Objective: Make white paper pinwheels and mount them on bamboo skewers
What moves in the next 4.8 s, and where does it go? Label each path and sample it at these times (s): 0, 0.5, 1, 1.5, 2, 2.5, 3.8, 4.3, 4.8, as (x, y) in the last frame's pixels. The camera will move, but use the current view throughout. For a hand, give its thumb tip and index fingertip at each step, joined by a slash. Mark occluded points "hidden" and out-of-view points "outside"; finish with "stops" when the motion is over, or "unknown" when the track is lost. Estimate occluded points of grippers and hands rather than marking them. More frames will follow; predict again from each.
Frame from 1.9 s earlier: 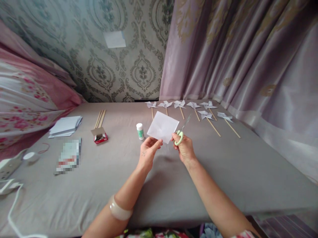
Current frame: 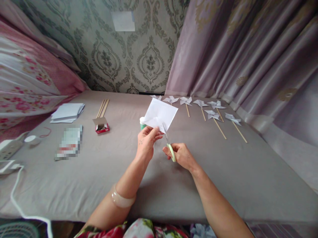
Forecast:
white paper square: (161, 116) (162, 116) (167, 120) (166, 119) (165, 119) (166, 120) (174, 135) (174, 130) (174, 125)
green-handled scissors: (168, 143) (169, 144) (171, 142) (171, 141) (171, 141) (171, 141) (198, 131) stops
left hand: (161, 127)/(158, 130) (162, 127)/(159, 130) (168, 133)/(165, 135) (167, 132)/(165, 134) (167, 132)/(165, 134) (167, 132)/(163, 134) (165, 133)/(164, 132) (169, 132)/(165, 133) (173, 136)/(169, 139)
right hand: (161, 150)/(169, 157) (161, 149)/(169, 157) (164, 146)/(170, 154) (164, 146)/(170, 154) (163, 146)/(170, 154) (163, 145)/(170, 154) (189, 133)/(188, 140) (186, 133)/(189, 138) (187, 130)/(186, 137)

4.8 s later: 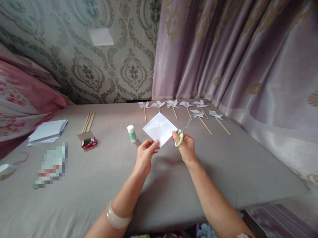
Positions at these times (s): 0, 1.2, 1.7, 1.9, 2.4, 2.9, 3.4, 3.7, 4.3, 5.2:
white paper square: (160, 130) (146, 123) (146, 123) (147, 123) (146, 123) (146, 124) (150, 125) stops
green-handled scissors: (182, 132) (155, 153) (155, 152) (155, 151) (156, 151) (156, 151) (157, 149) stops
left hand: (160, 141)/(157, 144) (149, 136)/(146, 138) (150, 136)/(147, 139) (150, 136)/(147, 139) (149, 136)/(148, 139) (150, 135)/(148, 140) (154, 137)/(151, 142) stops
right hand: (173, 132)/(174, 139) (147, 158)/(155, 164) (148, 157)/(156, 164) (148, 158)/(156, 164) (150, 156)/(156, 164) (152, 156)/(156, 163) (151, 154)/(157, 161) stops

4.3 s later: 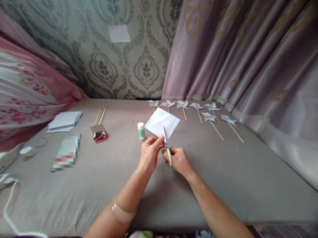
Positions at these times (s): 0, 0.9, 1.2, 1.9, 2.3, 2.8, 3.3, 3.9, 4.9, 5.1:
white paper square: (162, 124) (162, 123) (163, 123) (170, 136) (171, 135) (169, 132) (149, 122) (153, 124) stops
green-handled scissors: (167, 147) (167, 147) (167, 149) (193, 135) (191, 136) (187, 138) (165, 155) (166, 152) stops
left hand: (165, 137)/(162, 142) (165, 137)/(162, 141) (164, 136)/(160, 140) (162, 141)/(159, 143) (163, 137)/(161, 139) (174, 142)/(171, 143) (154, 132)/(151, 134) (158, 134)/(155, 136) stops
right hand: (161, 152)/(165, 161) (162, 153)/(165, 160) (162, 154)/(165, 160) (183, 136)/(187, 143) (181, 139)/(185, 143) (177, 138)/(177, 142) (156, 159)/(160, 162) (158, 158)/(163, 165) (158, 157)/(166, 165) (158, 157)/(166, 165)

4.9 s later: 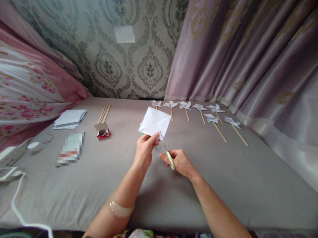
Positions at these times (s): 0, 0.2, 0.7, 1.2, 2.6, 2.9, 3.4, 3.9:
white paper square: (156, 123) (156, 123) (156, 123) (160, 125) (161, 125) (161, 125) (165, 128) (174, 144)
green-handled scissors: (167, 151) (167, 151) (167, 151) (169, 150) (169, 149) (169, 149) (179, 164) (227, 166)
left hand: (160, 133)/(157, 135) (160, 133)/(157, 136) (161, 133)/(157, 136) (165, 136)/(162, 139) (165, 136)/(162, 138) (164, 136)/(162, 139) (165, 138)/(163, 140) (167, 146)/(166, 146)
right hand: (159, 156)/(167, 165) (160, 156)/(168, 164) (162, 155)/(168, 165) (162, 154)/(168, 162) (163, 152)/(169, 162) (164, 152)/(168, 161) (175, 171)/(183, 176) (226, 173)/(234, 175)

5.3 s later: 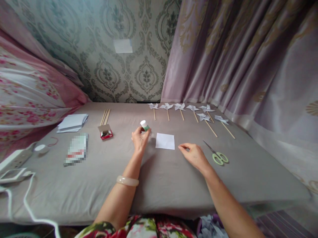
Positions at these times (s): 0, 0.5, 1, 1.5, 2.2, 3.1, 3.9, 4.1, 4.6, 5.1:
green and white glue stick: (146, 128) (170, 133) (173, 132) (166, 134) (167, 133) (167, 135) (166, 134) stops
left hand: (150, 129)/(148, 129) (165, 136)/(166, 137) (162, 147)/(165, 147) (161, 147)/(164, 148) (161, 148)/(167, 147) stops
right hand: (181, 146)/(179, 147) (173, 137)/(175, 134) (172, 132)/(174, 126) (165, 135)/(165, 126) stops

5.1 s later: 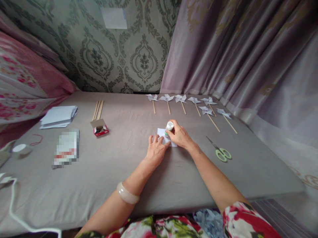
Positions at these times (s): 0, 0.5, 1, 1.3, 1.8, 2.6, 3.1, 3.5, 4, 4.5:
green and white glue stick: (169, 130) (171, 132) (171, 130) (170, 129) (168, 130) (170, 129) (169, 129) (177, 121) (172, 127) (170, 130)
right hand: (168, 132)/(167, 124) (168, 132)/(168, 124) (168, 132)/(168, 124) (168, 132)/(168, 123) (168, 131)/(168, 123) (167, 131)/(166, 123) (169, 132)/(166, 124) (175, 123)/(176, 116) (171, 129)/(170, 123) (170, 133)/(167, 125)

